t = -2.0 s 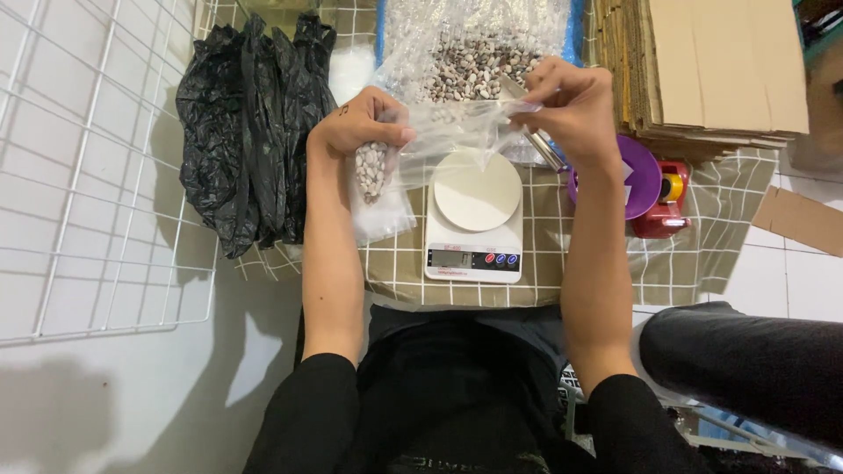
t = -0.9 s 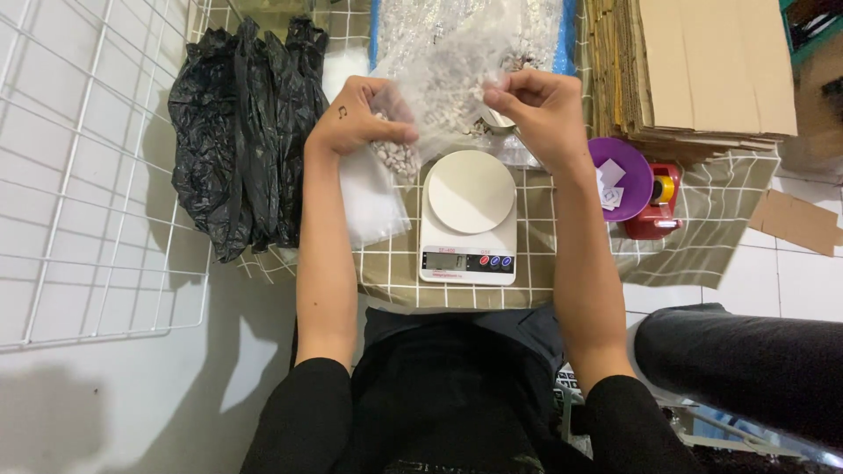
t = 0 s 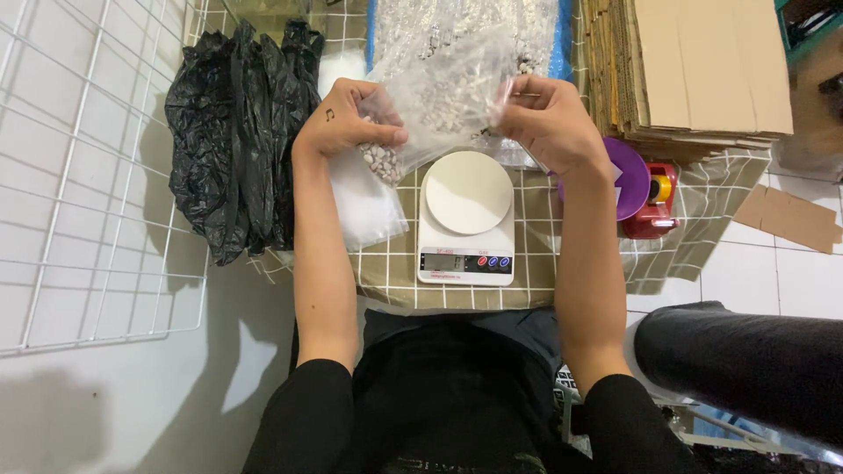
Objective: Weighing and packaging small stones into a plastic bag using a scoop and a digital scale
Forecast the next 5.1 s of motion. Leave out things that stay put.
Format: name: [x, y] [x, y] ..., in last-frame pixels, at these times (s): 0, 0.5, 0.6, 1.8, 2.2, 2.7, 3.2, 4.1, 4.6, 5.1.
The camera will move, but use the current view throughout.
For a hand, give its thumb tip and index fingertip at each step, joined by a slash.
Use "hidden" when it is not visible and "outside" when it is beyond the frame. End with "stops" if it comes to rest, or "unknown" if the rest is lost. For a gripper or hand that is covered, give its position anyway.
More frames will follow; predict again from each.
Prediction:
clear plastic bag of small stones: [424, 118] [425, 128] [425, 126] [427, 123] [433, 126] [438, 132] [474, 104] [472, 190] [472, 183] [470, 172]
left hand: [408, 139]/[396, 129] [409, 151]/[400, 141] [409, 151]/[400, 139] [413, 143]/[405, 139] [421, 150]/[411, 147] [430, 143]/[414, 152] [482, 79]/[477, 106] [439, 179]/[455, 179] [442, 183]/[450, 180] [431, 165]/[439, 162]
right hand: [491, 118]/[497, 105] [505, 130]/[506, 140] [505, 130]/[501, 137] [530, 90]/[524, 106] [520, 110]/[504, 90] [540, 73]/[533, 42] [500, 96]/[493, 90] [527, 161]/[506, 184] [532, 170]/[512, 177] [522, 163]/[516, 160]

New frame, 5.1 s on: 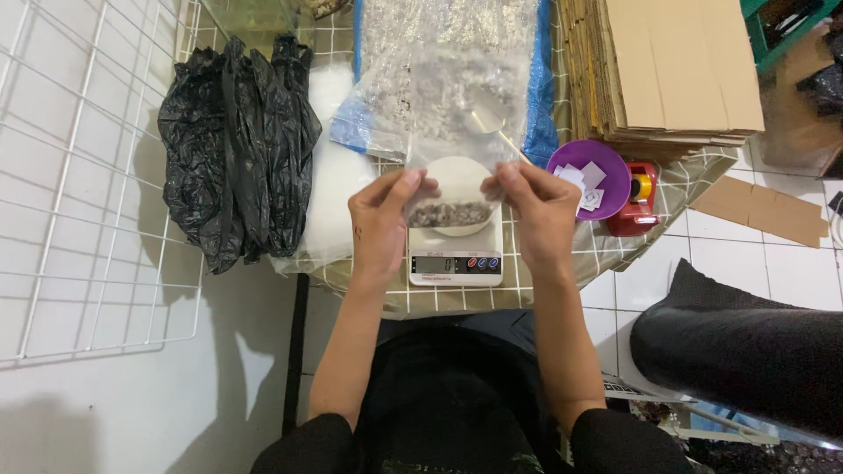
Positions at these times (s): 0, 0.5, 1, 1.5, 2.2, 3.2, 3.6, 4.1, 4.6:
clear plastic bag of small stones: [454, 178] [457, 146] [462, 159] [462, 220] [464, 260] [467, 325] [464, 329] [435, 263] [460, 215]
left hand: [416, 172]/[424, 169] [428, 152]/[432, 151] [473, 204]/[459, 165] [470, 260]/[480, 236] [480, 288]/[477, 269] [472, 340]/[463, 334] [453, 380]/[462, 373] [454, 308]/[451, 309] [456, 194]/[455, 233]
right hand: [505, 168]/[499, 165] [501, 149]/[498, 151] [503, 142]/[492, 150] [498, 162]/[484, 169] [462, 232]/[443, 239] [405, 330]/[428, 275] [466, 216]/[500, 224] [578, 193]/[517, 230] [501, 187]/[475, 200]

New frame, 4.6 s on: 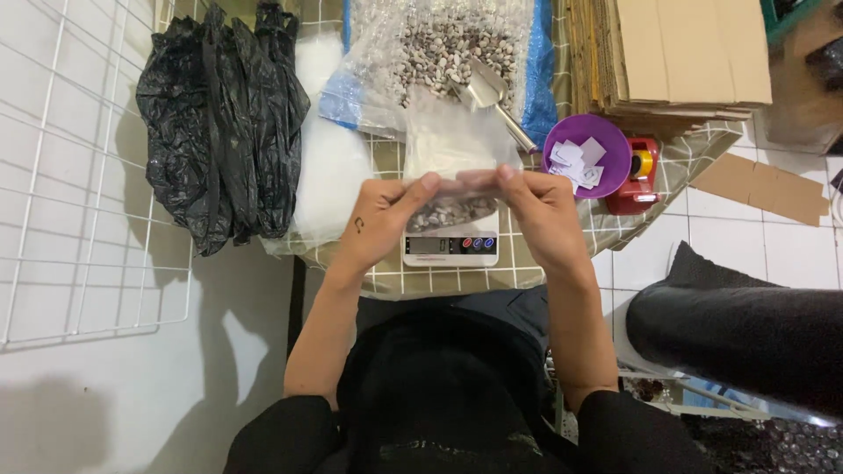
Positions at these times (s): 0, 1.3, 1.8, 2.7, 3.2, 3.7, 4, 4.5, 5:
clear plastic bag of small stones: [454, 192] [458, 174] [458, 171] [457, 171] [456, 168] [456, 172] [456, 175] stops
left hand: [450, 170]/[449, 211] [416, 148]/[419, 152] [430, 152]/[424, 136] [426, 151]/[424, 141] [419, 147]/[397, 142] [433, 172]/[424, 142] [427, 164]/[429, 150] [424, 160]/[420, 162] [425, 158]/[426, 152]
right hand: [498, 162]/[470, 176] [511, 149]/[510, 143] [496, 147]/[534, 115] [496, 143]/[496, 145] [504, 142]/[514, 129] [495, 176]/[507, 127] [497, 167]/[505, 150] [496, 155]/[497, 152] [488, 150]/[491, 145]

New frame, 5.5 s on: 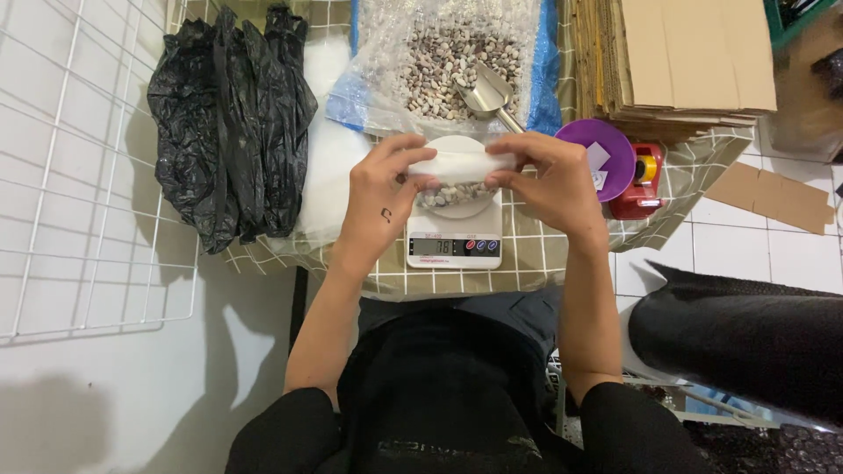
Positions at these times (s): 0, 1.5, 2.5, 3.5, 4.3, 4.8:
clear plastic bag of small stones: [457, 180] [439, 214] [441, 233] [453, 181] [454, 176] [455, 188]
left hand: [440, 177]/[437, 157] [441, 189]/[441, 186] [438, 235]/[440, 230] [458, 195]/[444, 162] [446, 169]/[436, 162] [430, 180]/[430, 186]
right hand: [482, 181]/[490, 149] [446, 204]/[457, 196] [446, 243]/[454, 220] [463, 163]/[462, 162] [462, 165]/[472, 161] [479, 181]/[494, 157]

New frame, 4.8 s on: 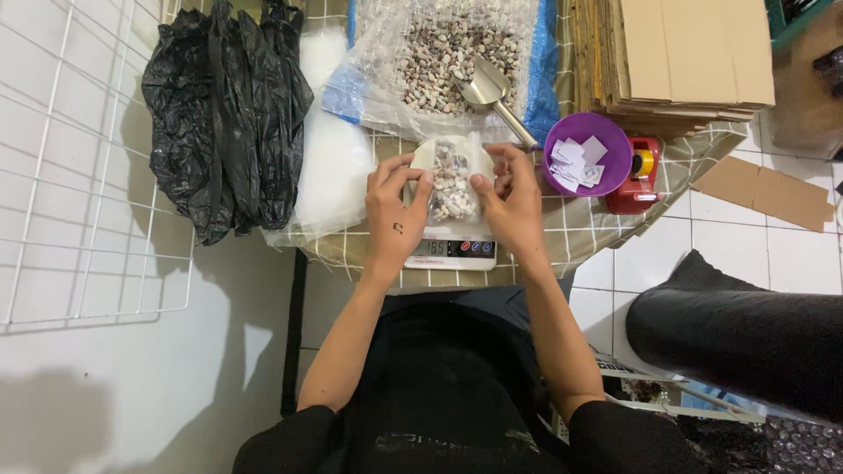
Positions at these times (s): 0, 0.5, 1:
right hand: [476, 174]/[491, 150] [474, 146]/[470, 126] [461, 238]/[468, 121]

